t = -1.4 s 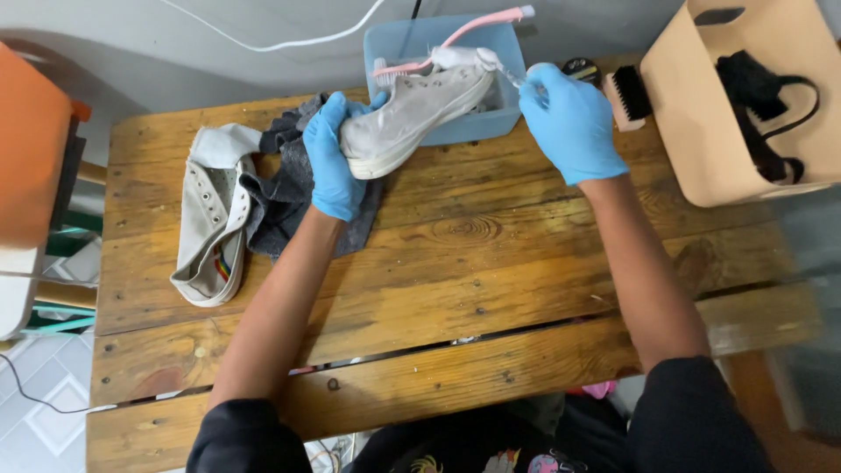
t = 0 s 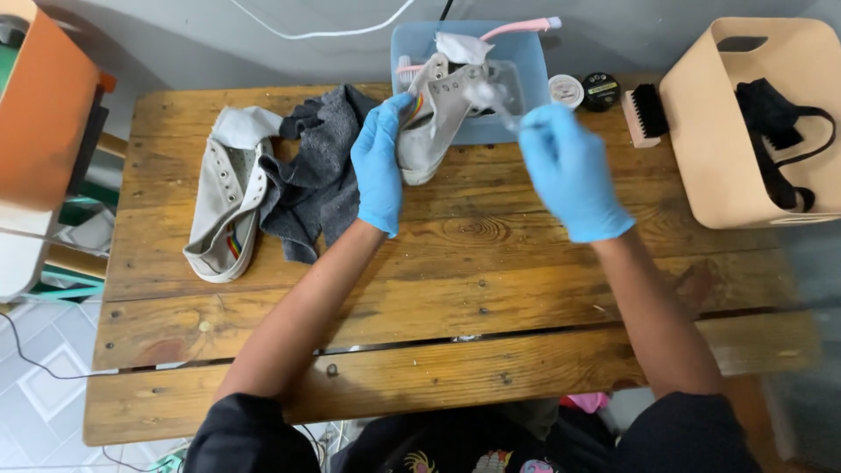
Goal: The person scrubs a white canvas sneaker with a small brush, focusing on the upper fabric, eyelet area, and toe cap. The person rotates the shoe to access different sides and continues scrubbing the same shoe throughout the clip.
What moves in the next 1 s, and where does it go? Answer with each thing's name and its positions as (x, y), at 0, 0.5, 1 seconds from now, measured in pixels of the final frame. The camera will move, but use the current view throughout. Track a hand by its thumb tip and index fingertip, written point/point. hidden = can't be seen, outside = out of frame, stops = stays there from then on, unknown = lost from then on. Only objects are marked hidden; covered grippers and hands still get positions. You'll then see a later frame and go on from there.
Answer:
white canvas sneaker: (436, 112) (488, 135) (491, 134)
small clear-handled brush: (501, 110) (468, 188) (500, 163)
left hand: (398, 104)/(415, 99) (415, 121)/(440, 120) (406, 140)/(416, 129)
right hand: (528, 132)/(527, 121) (487, 193)/(489, 188) (522, 173)/(521, 170)

